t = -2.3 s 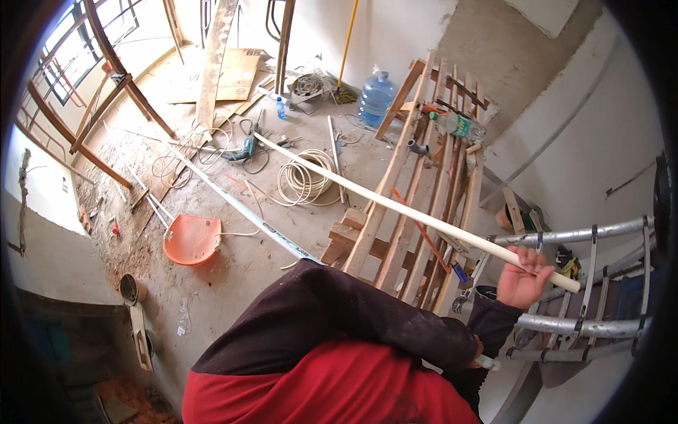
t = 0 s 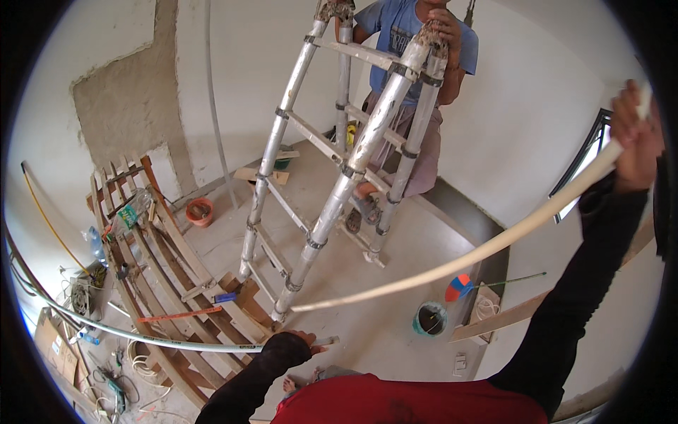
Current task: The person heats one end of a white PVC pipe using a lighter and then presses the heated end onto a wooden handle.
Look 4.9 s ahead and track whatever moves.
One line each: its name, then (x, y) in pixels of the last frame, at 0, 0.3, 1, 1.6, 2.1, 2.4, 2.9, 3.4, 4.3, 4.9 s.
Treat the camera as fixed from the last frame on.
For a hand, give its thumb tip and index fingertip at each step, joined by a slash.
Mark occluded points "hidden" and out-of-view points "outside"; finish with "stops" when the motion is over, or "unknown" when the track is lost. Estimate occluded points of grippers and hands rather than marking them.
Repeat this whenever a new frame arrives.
white PVC pipe with blue print: (159, 342) (166, 350) (208, 343) (217, 335) (220, 333) stops
cream plastic pipe with thin blue line: (498, 244) (477, 214) (376, 242) (376, 288) (359, 302) (355, 303) (351, 297) stops
left hand: (325, 349)/(309, 344) (320, 342)/(303, 336) (297, 322)/(294, 331) (296, 319)/(293, 327) (297, 317)/(293, 326) (297, 316)/(293, 325) (291, 305)/(288, 317) (290, 300)/(285, 319) (290, 303)/(289, 314) (292, 303)/(289, 313)

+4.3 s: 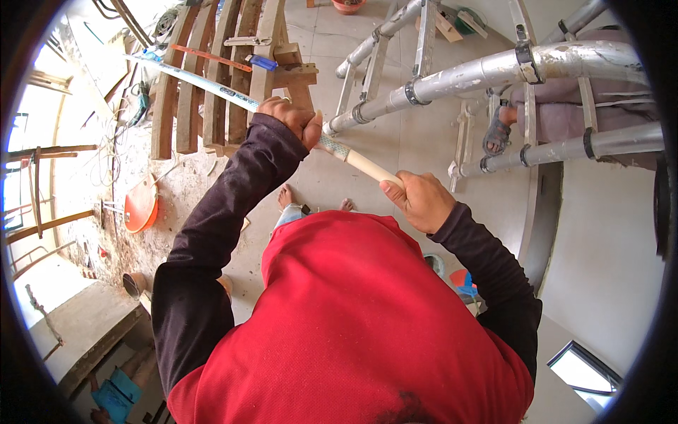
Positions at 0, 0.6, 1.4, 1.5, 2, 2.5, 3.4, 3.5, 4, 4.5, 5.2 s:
white PVC pipe with blue print: (212, 87) (214, 89) (214, 91) (213, 91) (216, 91) (218, 91) (222, 91) (221, 91) (224, 98) (236, 106) (241, 104)
cream plastic pipe with thin blue line: (394, 181) (394, 181) (389, 184) (388, 185) (388, 182) (386, 180) (383, 173) (384, 173) (376, 189) (376, 191) (368, 184)
left hand: (315, 120)/(302, 130) (319, 123)/(307, 130) (315, 133)/(306, 137) (316, 134)/(307, 137) (315, 134)/(306, 137) (319, 131)/(308, 138) (321, 123)/(308, 133) (322, 123)/(308, 133) (321, 166)/(321, 151) (327, 172)/(328, 158) (329, 173)/(327, 156)
right hand: (383, 183)/(403, 195) (382, 186)/(407, 188) (378, 187)/(400, 191) (377, 187)/(401, 191) (375, 186)/(399, 190) (373, 183)/(397, 188) (370, 175)/(395, 183) (370, 176)/(395, 184) (369, 192)/(380, 192) (367, 195)/(376, 190) (365, 187)/(369, 184)

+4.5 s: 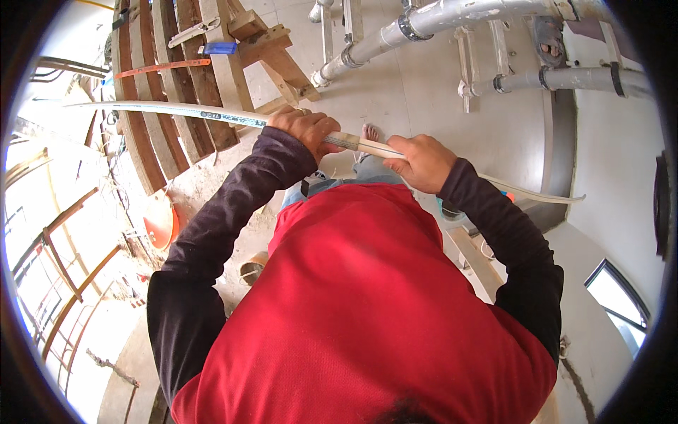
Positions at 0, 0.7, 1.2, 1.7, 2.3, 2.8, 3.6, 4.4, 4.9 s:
white PVC pipe with blue print: (207, 112) (211, 108) (209, 108) (207, 109) (212, 112) (205, 112) (202, 113) (182, 109) (186, 109)
cream plastic pipe with thin blue line: (396, 154) (385, 147) (381, 148) (378, 148) (374, 150) (546, 213) (367, 149) (369, 148) (374, 143)
left hand: (337, 147)/(333, 130) (339, 146)/(330, 127) (341, 147)/(334, 128) (333, 148)/(334, 130) (348, 155)/(339, 136) (367, 151)/(362, 131) (344, 143)/(342, 138) (317, 128)/(312, 127) (318, 126)/(317, 123)
right hand: (387, 161)/(396, 152) (384, 151)/(386, 144) (383, 152)/(384, 148) (379, 152)/(386, 152) (375, 154)/(386, 152) (366, 153)/(375, 146) (365, 151)/(378, 153) (368, 149)/(377, 151) (369, 146)/(390, 148)

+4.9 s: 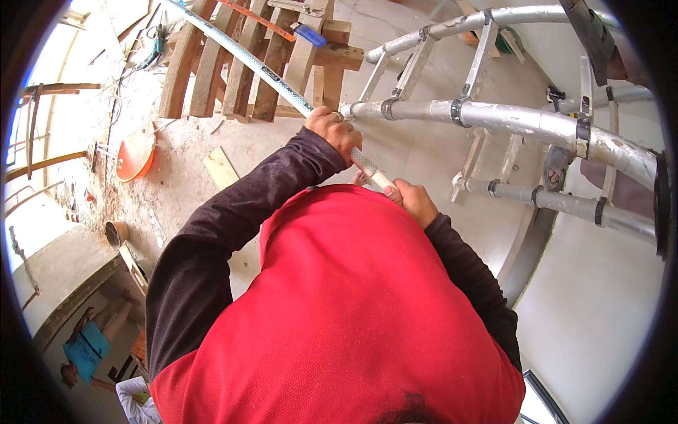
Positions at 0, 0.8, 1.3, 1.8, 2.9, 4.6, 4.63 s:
white PVC pipe with blue print: (254, 64) (256, 59) (264, 54) (263, 54) (226, 36) (282, 69) (282, 68)
cream plastic pipe with thin blue line: (388, 185) (413, 192) (430, 193) (429, 191) (425, 171) (464, 222) (463, 222)
left hand: (349, 149)/(351, 145) (345, 142)/(351, 133) (357, 132)/(362, 124) (359, 131)/(364, 124) (392, 141)/(382, 135) (370, 155)/(370, 143) (369, 156)/(369, 144)
right hand: (385, 186)/(396, 197) (410, 201)/(421, 199) (427, 196)/(437, 211) (429, 193)/(435, 218) (422, 178)/(430, 182) (459, 238)/(472, 233) (460, 239)/(472, 234)

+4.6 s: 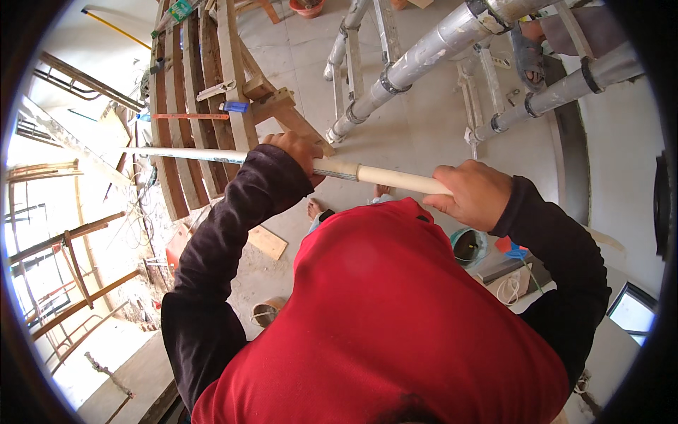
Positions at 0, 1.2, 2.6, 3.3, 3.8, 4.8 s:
white PVC pipe with blue print: (212, 155) (216, 146) (208, 153) (244, 160) (133, 182) hidden
cream plastic pipe with thin blue line: (426, 185) (444, 190) (463, 213) (471, 174) (426, 179) (226, 222)
left hand: (317, 175)/(311, 166) (327, 189)/(319, 172) (332, 213)/(313, 201) (265, 208)/(266, 158) (259, 225)/(221, 173) unknown
right hand: (429, 204)/(446, 191) (458, 206)/(472, 192) (490, 228)/(506, 216) (490, 187)/(495, 173) (408, 186)/(416, 178) (243, 228)/(250, 219)

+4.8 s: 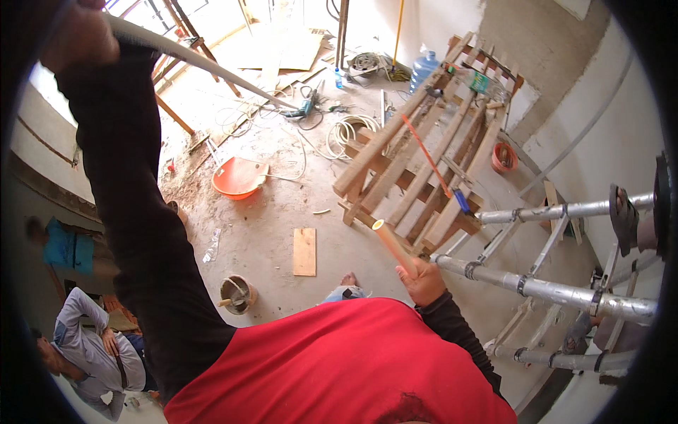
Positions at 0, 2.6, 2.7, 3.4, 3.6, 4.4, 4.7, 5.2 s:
white PVC pipe with blue print: hidden hidden hidden outside outside outside (354, 38) (334, 98)
cream plastic pipe with thin blue line: (403, 255) (403, 69) stops
gray PVC elbow fitting: (434, 92) (434, 92) (434, 92) hidden hidden (389, 87) (396, 82) (399, 143)
right hand: (400, 270)/(408, 270) (434, 67)/(434, 74) (435, 71)/(438, 83) (432, 94)/(434, 90) (432, 102)/(434, 99) (384, 56)/(412, 68) (385, 50)/(405, 64) (396, 113)/(397, 123)

